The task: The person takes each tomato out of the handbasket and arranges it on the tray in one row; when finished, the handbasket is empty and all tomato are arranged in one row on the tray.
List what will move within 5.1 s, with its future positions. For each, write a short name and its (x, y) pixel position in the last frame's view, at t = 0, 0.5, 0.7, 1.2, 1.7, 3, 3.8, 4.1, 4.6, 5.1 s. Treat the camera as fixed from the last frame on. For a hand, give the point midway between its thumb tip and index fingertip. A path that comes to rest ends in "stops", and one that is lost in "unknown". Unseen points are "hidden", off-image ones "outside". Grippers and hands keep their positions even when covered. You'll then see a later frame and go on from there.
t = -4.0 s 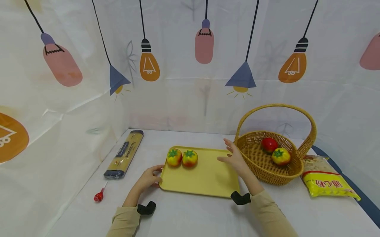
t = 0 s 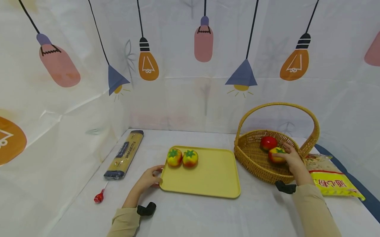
red and yellow tomato: (277, 155) (277, 155) (277, 155) (276, 155) (273, 149) (246, 142) (240, 144) (233, 146) (223, 149) (216, 154)
right hand: (283, 150) (282, 153) (281, 153) (280, 153) (275, 146) (247, 141) (241, 143) (233, 145) (223, 148) (215, 153)

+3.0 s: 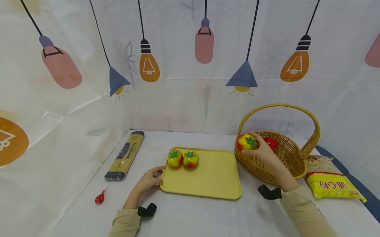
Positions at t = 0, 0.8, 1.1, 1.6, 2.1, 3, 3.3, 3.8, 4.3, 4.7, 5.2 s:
red and yellow tomato: (247, 144) (240, 145) (234, 147) (224, 150) (217, 155) (210, 160) (209, 160) stops
right hand: (248, 142) (241, 144) (234, 146) (224, 149) (215, 154) (209, 159) (207, 160) (206, 161) (205, 161) (206, 160) (209, 157)

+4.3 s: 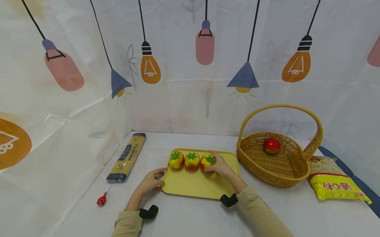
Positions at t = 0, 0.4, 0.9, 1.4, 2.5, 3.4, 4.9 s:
right hand: (207, 162) (207, 162) (211, 158) (213, 156) (231, 149) (255, 145) (271, 130)

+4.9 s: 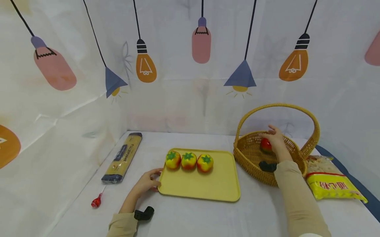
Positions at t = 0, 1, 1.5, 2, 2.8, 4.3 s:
red and yellow tomato: (268, 145) (273, 145) (274, 146) (270, 143) (262, 137) (234, 147)
right hand: (268, 129) (274, 140) (276, 146) unknown

